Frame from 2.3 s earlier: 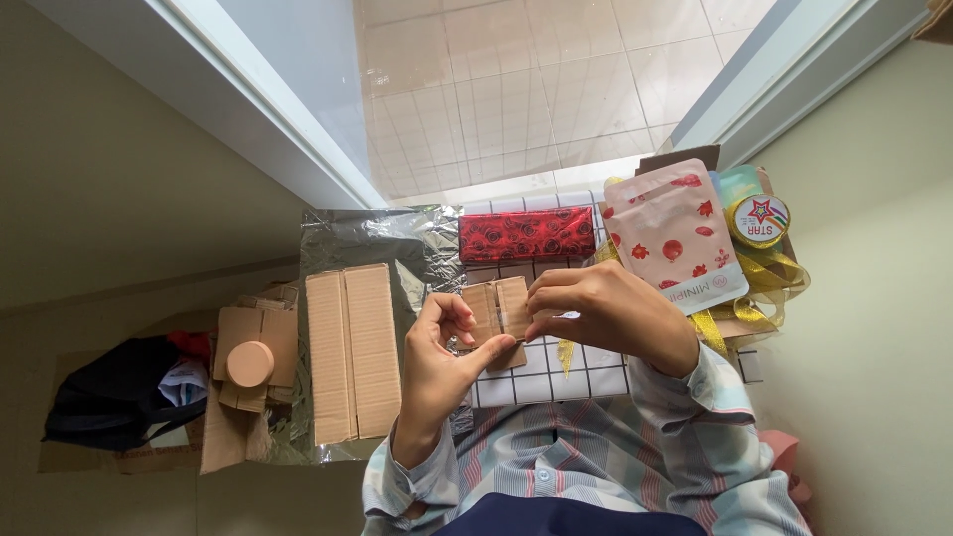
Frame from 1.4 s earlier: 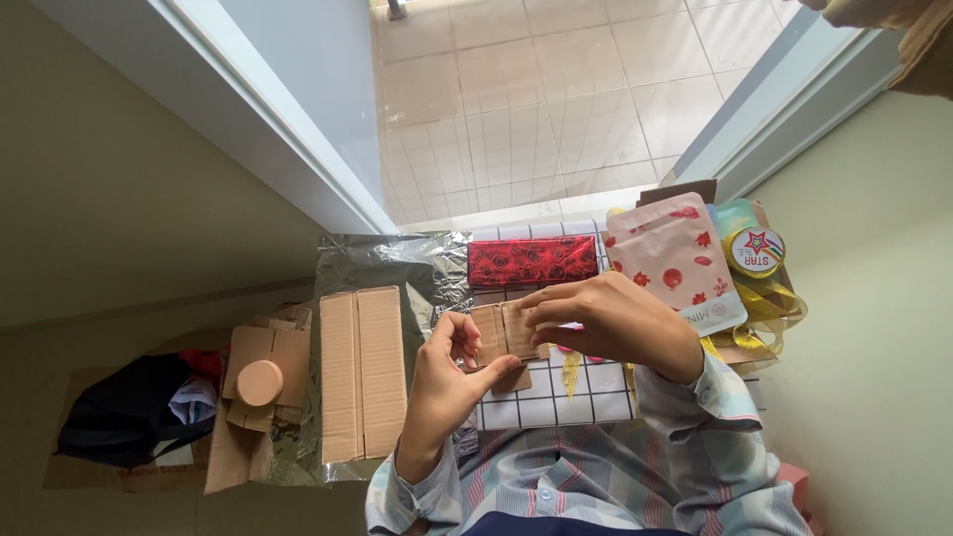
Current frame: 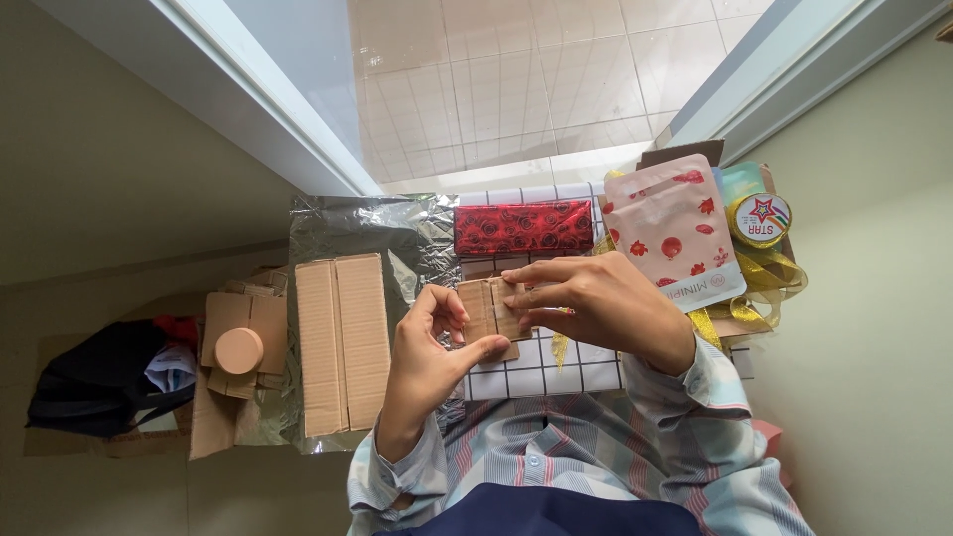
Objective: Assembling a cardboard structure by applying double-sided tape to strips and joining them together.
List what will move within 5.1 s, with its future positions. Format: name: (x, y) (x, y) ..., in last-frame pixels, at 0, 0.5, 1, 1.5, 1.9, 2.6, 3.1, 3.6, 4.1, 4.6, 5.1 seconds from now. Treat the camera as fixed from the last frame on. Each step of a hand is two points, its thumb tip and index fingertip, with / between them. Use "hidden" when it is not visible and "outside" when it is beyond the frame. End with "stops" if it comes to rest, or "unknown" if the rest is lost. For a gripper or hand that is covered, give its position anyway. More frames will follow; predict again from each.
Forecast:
right hand: (522, 320)/(526, 320) (527, 323)/(512, 318) (520, 321)/(506, 304) (519, 320)/(501, 297) (517, 323)/(499, 297) (524, 321)/(498, 298) (530, 320)/(514, 299) (531, 318)/(507, 283) (525, 318)/(504, 286) stops

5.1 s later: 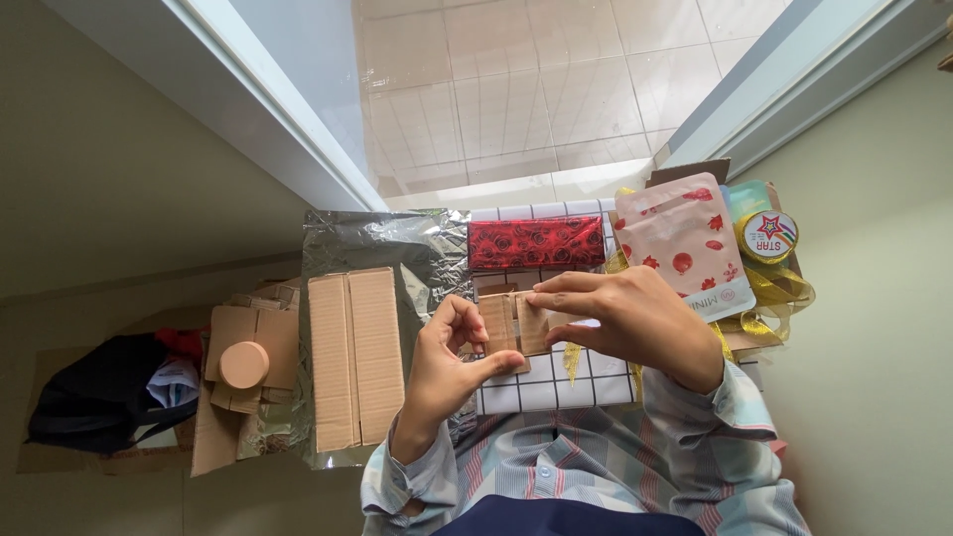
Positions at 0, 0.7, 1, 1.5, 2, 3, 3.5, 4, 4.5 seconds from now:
left hand: (523, 361)/(478, 332) (482, 331)/(469, 318) (497, 342)/(462, 301) (515, 344)/(464, 279) (513, 340)/(458, 290) (511, 337)/(443, 267) stops
right hand: (549, 344)/(528, 306) (562, 331)/(552, 301) (550, 332)/(537, 303) (547, 333)/(532, 304) (542, 341)/(532, 313) (533, 345)/(530, 318) (537, 341)/(523, 318) (537, 347)/(520, 319) (551, 326)/(531, 311)

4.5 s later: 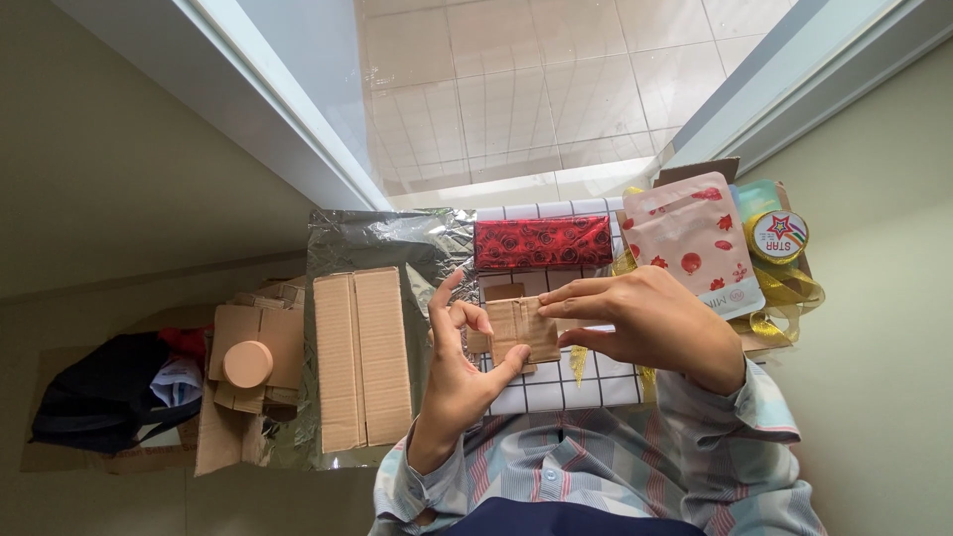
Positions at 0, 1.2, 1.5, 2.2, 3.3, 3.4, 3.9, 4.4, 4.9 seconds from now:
roll of tape: (584, 326) (584, 327) (581, 324) (591, 326) (721, 374) (740, 384) (773, 380) (750, 322) (734, 301)
left hand: (523, 346)/(458, 272) (523, 344)/(463, 273) (520, 343)/(461, 272) (521, 342)/(461, 274) (625, 394)/(591, 335) (650, 404)/(619, 345) (716, 380)/(692, 317) (696, 325)/(690, 293) (691, 301)/(694, 277)
right hand: (562, 333)/(543, 317) (563, 338)/(568, 316) (561, 337)/(567, 315) (566, 339)/(582, 318) (747, 412)/(736, 379) (771, 426)/(757, 391) (831, 413)/(804, 393) (824, 321)/(792, 314) (773, 278)/(757, 279)

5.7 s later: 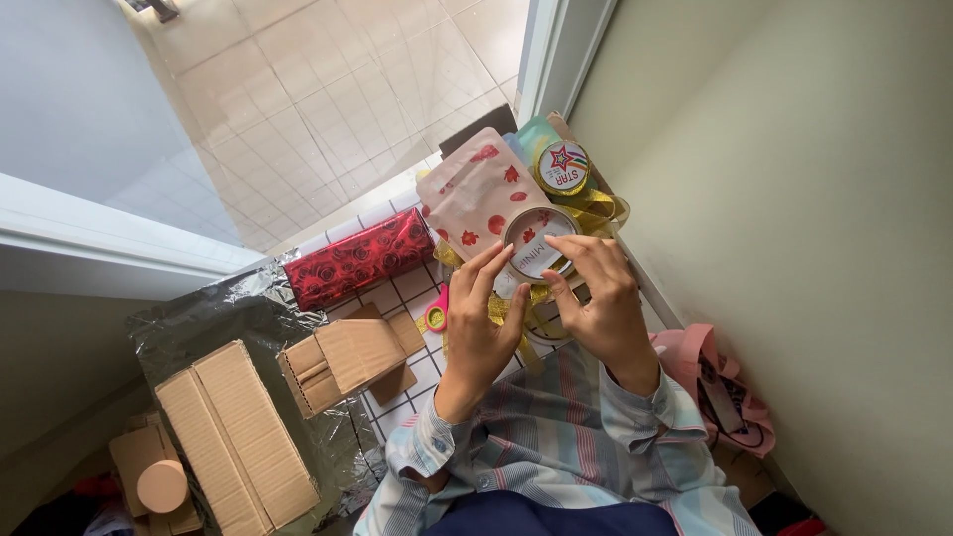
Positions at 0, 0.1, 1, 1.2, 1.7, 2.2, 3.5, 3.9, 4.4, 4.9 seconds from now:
small narrow cardboard box with flaps: (347, 362) (347, 362) (329, 369) (318, 378) (283, 429) (302, 403) (333, 384) (309, 398) (327, 385) (326, 386)
left hand: (526, 285)/(514, 245) (526, 292)/(511, 253) (342, 416)/(276, 349) (321, 432)/(255, 362) (349, 426)/(321, 371) (384, 381)/(367, 335) (409, 369)/(389, 319) (378, 374)/(362, 327) (395, 366)/(368, 311) (406, 376)/(376, 312)
right hand: (543, 271)/(544, 241) (540, 281)/(540, 248) (321, 415)/(275, 344) (324, 427)/(281, 340) (358, 419)/(324, 339) (366, 379)/(355, 330) (404, 354)/(389, 317) (375, 362)/(362, 324) (388, 354)/(374, 316) (388, 362)/(382, 308)

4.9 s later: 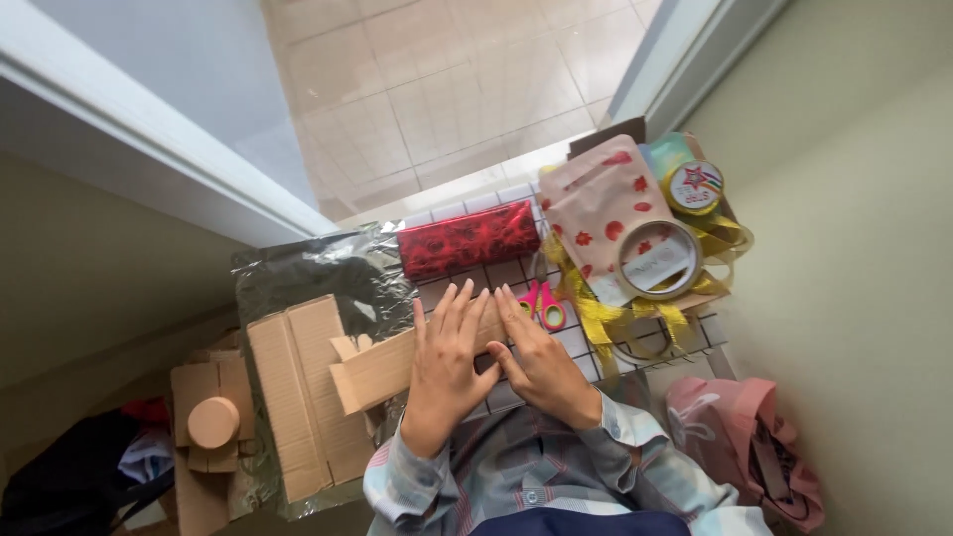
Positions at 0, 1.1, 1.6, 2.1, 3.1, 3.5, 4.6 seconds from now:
roll of tape: (658, 259) (655, 262) (644, 290) (578, 323) (544, 327) (534, 333) (517, 312)
left hand: (498, 364)/(487, 294) (620, 262)/(616, 231) (610, 297)/(610, 276) (544, 339)/(545, 318) (495, 321)/(498, 328) (490, 328)/(489, 334) (471, 332)/(467, 339)
right hand: (489, 345)/(493, 292) (688, 230)/(682, 215) (692, 276)/(694, 257) (619, 328)/(624, 311) (580, 338)/(569, 329) (549, 354)/(535, 331) (518, 308)/(489, 323)

